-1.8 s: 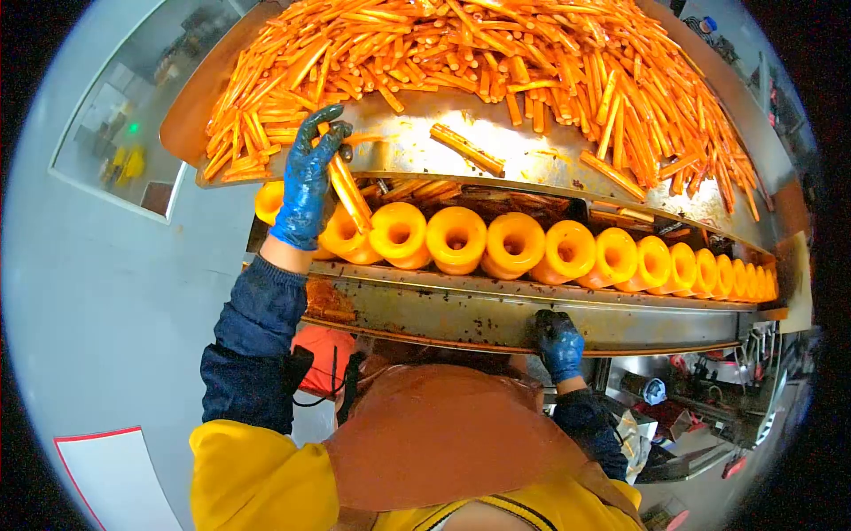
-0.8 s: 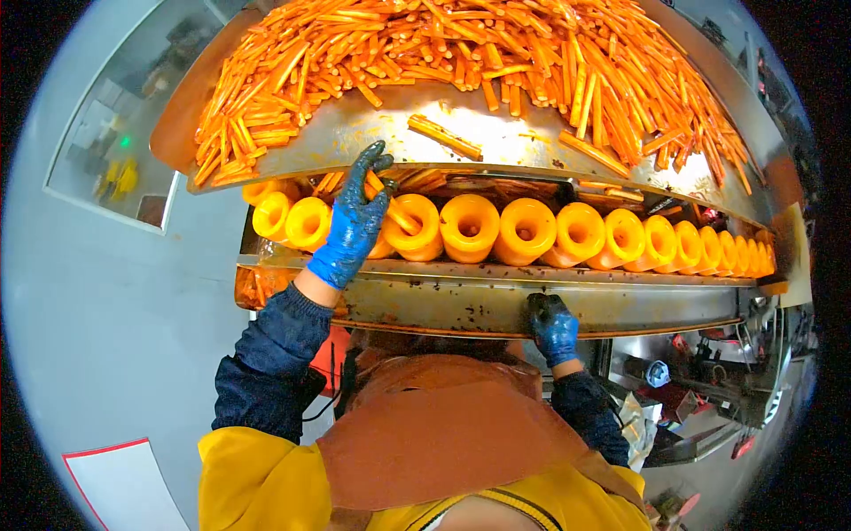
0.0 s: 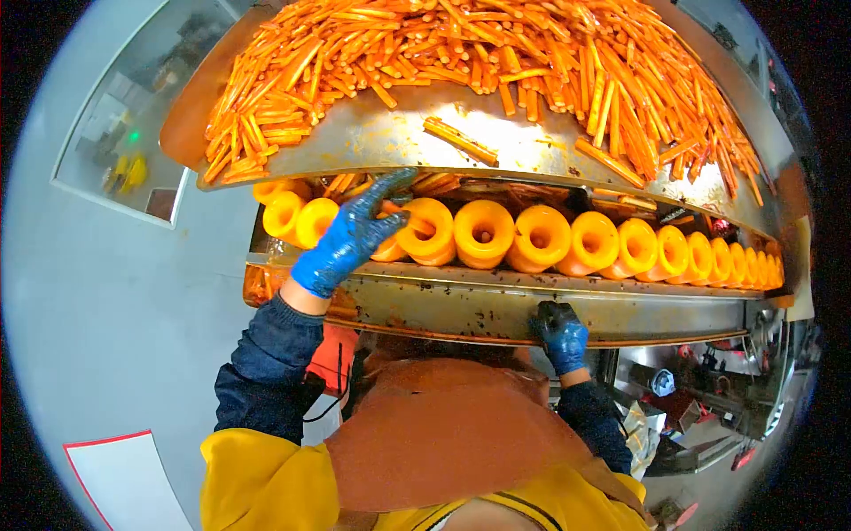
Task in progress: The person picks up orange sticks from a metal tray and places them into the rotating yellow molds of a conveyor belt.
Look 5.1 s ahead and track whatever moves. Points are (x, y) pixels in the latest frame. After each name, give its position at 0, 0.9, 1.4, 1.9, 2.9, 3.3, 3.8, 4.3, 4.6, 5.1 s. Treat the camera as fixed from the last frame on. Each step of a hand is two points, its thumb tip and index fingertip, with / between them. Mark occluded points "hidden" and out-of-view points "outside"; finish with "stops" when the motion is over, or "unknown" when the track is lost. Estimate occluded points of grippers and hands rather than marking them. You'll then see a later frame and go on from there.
loose cluster of orange sticks: hidden (393, 82) (304, 124) (376, 132) hidden hidden hidden hidden hidden hidden
bunch of orange sticks: hidden hidden hidden hidden (550, 123) (611, 93) (657, 233) (630, 219) (599, 227) hidden
left hand: (394, 215)/(403, 172) (399, 105)/(391, 80) (254, 117)/(235, 105) (355, 106)/(331, 77) (389, 126)/(389, 118) stops
right hand: (543, 317)/(545, 308) (543, 317)/(542, 310) (545, 317)/(545, 311) (539, 316)/(540, 305) (570, 130)/(548, 111) (591, 113)/(599, 105) (636, 236)/(634, 215) (611, 217)/(615, 216) (592, 217)/(598, 197) (562, 187)/(569, 177)

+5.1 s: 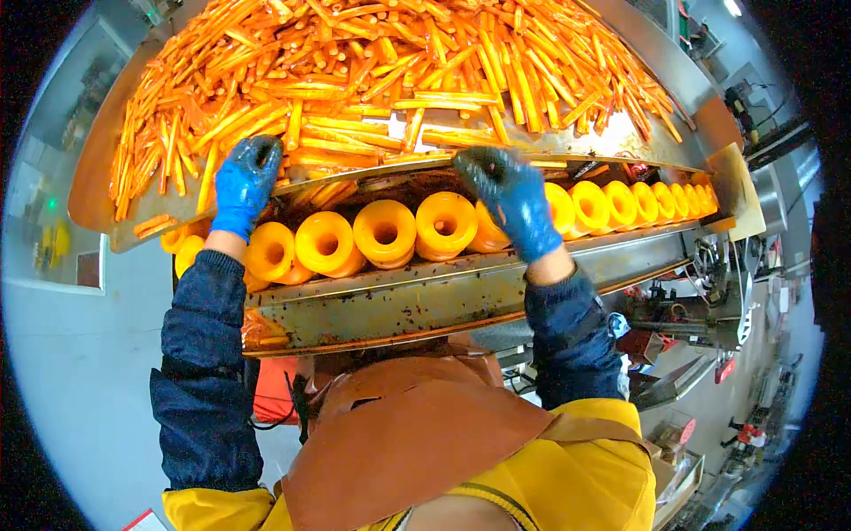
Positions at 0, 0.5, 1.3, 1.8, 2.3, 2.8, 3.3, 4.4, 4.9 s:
small bunch of orange sticks: (460, 137) (480, 129) (457, 119) hidden hidden hidden hidden hidden hidden
small bunch of orange sticks: (445, 101) (445, 101) (445, 101) (434, 100) (497, 198) hidden hidden hidden hidden
orange stick: (414, 130) (414, 130) (414, 130) (414, 130) (414, 130) (410, 133) (394, 214) hidden hidden
bunch of orange sticks: hidden hidden hidden hidden hidden hidden hidden (488, 170) (408, 195)
right hand: (454, 172)/(461, 159) (456, 147)/(465, 132) (437, 147)/(449, 133) (447, 102)/(446, 88) (447, 197)/(448, 175) (419, 128)/(402, 114) (399, 201)/(407, 183) (505, 193)/(495, 151) (403, 187)/(402, 162)

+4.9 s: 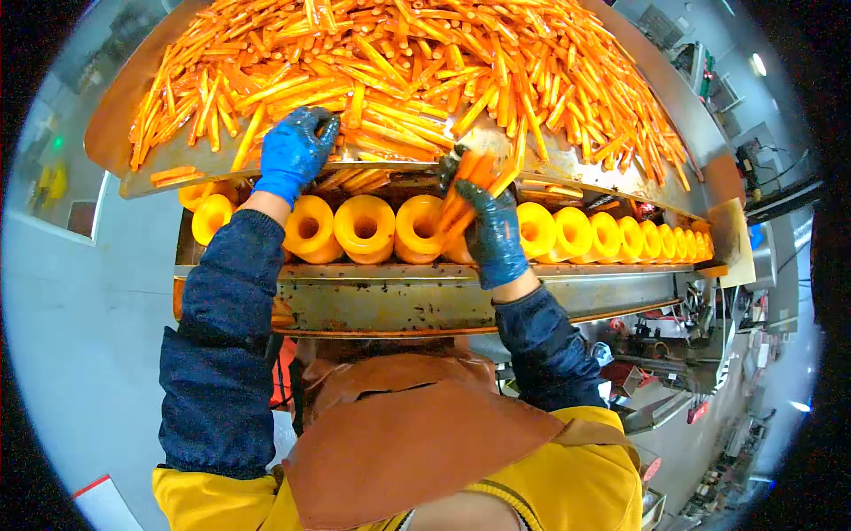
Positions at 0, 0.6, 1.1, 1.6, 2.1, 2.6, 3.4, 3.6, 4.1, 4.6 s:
bunch of orange sticks: (467, 194) (467, 207) (433, 197) (436, 191) (502, 215) (519, 214) hidden hidden hidden hidden
bunch of orange sticks: (403, 129) (403, 129) (403, 129) (403, 129) (403, 129) (402, 131) (402, 55) (456, 145) (416, 191) (408, 196)
left hand: (333, 122)/(325, 117) (335, 120)/(325, 115) (333, 121)/(325, 117) (332, 121)/(324, 118) (333, 120)/(325, 117) (391, 142)/(403, 108) (427, 52)/(418, 41) (476, 149)/(473, 134) (437, 184)/(431, 170) (435, 217)/(423, 203)
right hand: (466, 185)/(465, 163) (452, 194)/(461, 156) (410, 195)/(420, 162) (421, 196)/(420, 177) (494, 213)/(506, 199) (515, 212)/(523, 208) (532, 212)/(540, 193) (519, 197)/(533, 165) (482, 229)/(495, 196) (500, 224)/(517, 199)

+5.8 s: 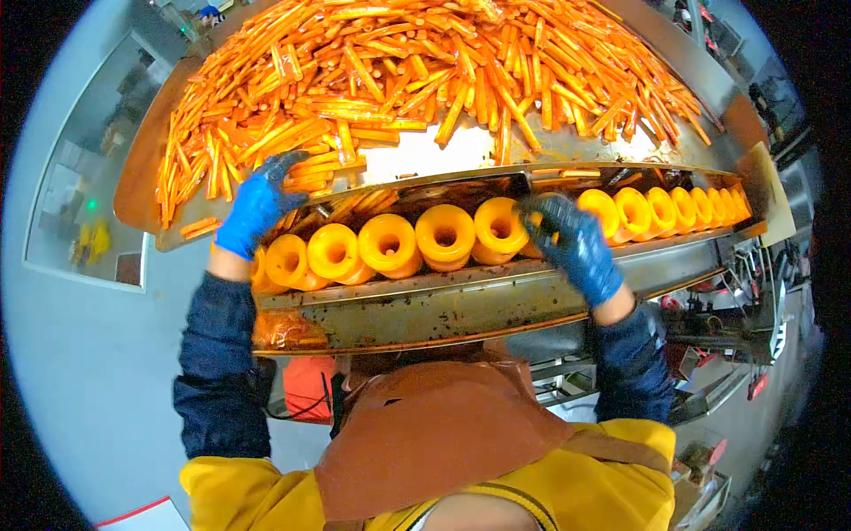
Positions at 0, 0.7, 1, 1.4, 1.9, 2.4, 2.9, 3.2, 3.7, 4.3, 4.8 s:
bunch of orange sticks: (306, 162) (315, 123) (276, 167) (276, 252) (301, 304) (292, 338) (266, 268) (252, 270) (240, 258) hidden hidden
bunch of orange sticks: hidden (467, 79) (458, 175) (389, 215) (337, 235) (319, 248) hidden hidden hidden hidden hidden
bunch of orange sticks: hidden hidden hidden hidden hidden hidden (294, 169) (294, 169) (294, 169) (294, 169) (317, 154)
left hand: (301, 194)/(303, 155) (320, 132)/(307, 108) (266, 147)/(283, 140) (271, 239)/(284, 231) (325, 290)/(330, 270) (326, 316)/(334, 297) (269, 240)/(272, 219) (254, 251)/(261, 239) (238, 231)/(242, 214) (256, 189)/(251, 183) (313, 173)/(321, 144)
right hand: (532, 225)/(525, 208) (470, 105)/(475, 78) (447, 191)/(446, 180) (367, 212)/(378, 201) (320, 234)/(325, 224) (311, 238)/(310, 231) (393, 316)/(382, 300) (481, 310)/(477, 300) (500, 313)/(496, 306) stops

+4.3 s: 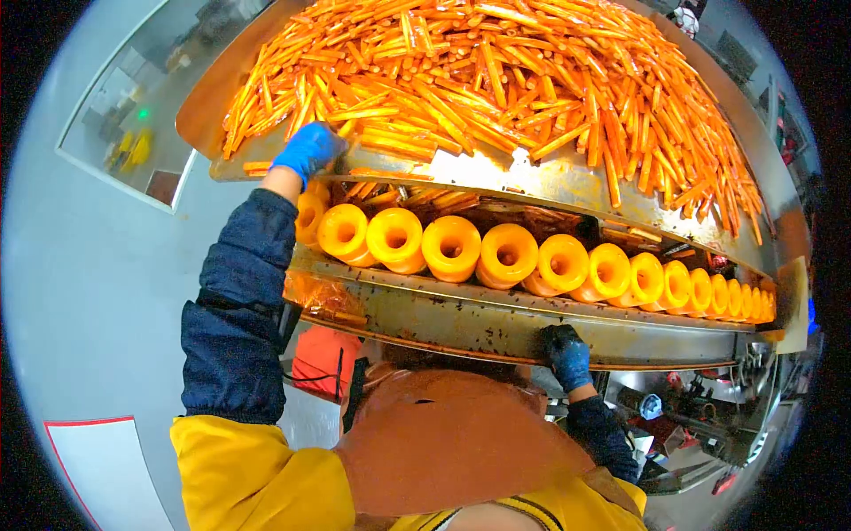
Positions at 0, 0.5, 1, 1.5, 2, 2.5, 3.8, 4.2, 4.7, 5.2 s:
bunch of orange sticks: (396, 141) (425, 136) (323, 199) (374, 218) (372, 215) (361, 235) hidden hidden hidden hidden
orange stick: hidden hidden (391, 175) (391, 175) (391, 175) (391, 175) (396, 177) (314, 163) hidden hidden
left hand: (348, 149)/(341, 140) (419, 154)/(434, 128) (338, 204)/(348, 188) (391, 222)/(395, 204) (387, 224)/(385, 211) (384, 227)/(382, 207) (404, 187)/(406, 162) (332, 157)/(329, 148) (363, 163)/(366, 147) (370, 118)/(373, 118)

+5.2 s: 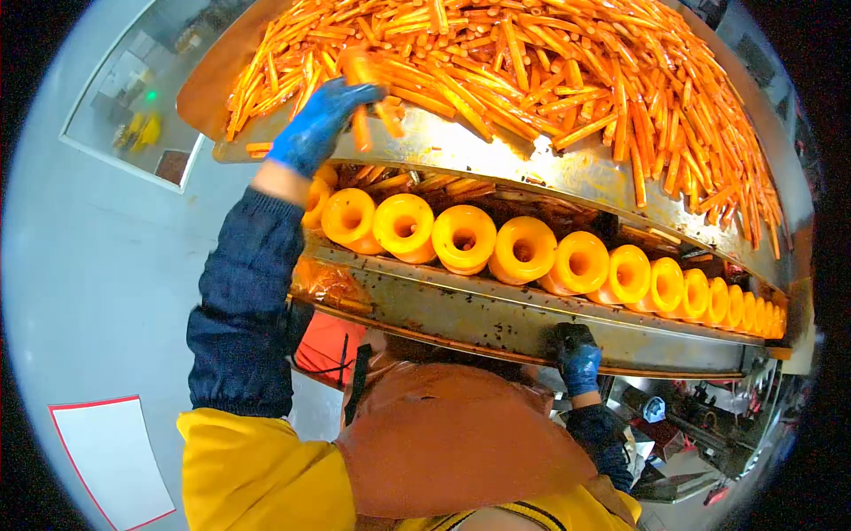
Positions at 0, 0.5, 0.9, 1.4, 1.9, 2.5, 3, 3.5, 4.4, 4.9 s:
small bunch of orange sticks: (368, 100) (314, 191) hidden hidden hidden hidden hidden hidden hidden hidden
pair of short orange sticks: (259, 150) (259, 150) (283, 150) (306, 192) hidden hidden hidden hidden hidden hidden
small bunch of orange sticks: hidden (368, 106) (368, 106) (368, 106) (368, 106) (384, 114) (314, 195) (332, 217) hidden hidden
bunch of orange sticks: hidden hidden hidden hidden hidden (414, 97) (414, 97) (414, 97) (459, 97) (381, 77)
left hand: (377, 98)/(381, 98) (338, 194)/(336, 179) (283, 166)/(284, 138) (315, 193)/(321, 178) (331, 160)/(330, 143) (388, 130)/(389, 105) (308, 188)/(305, 183) (319, 202)/(331, 191) (453, 105)/(487, 88) (398, 60)/(389, 53)

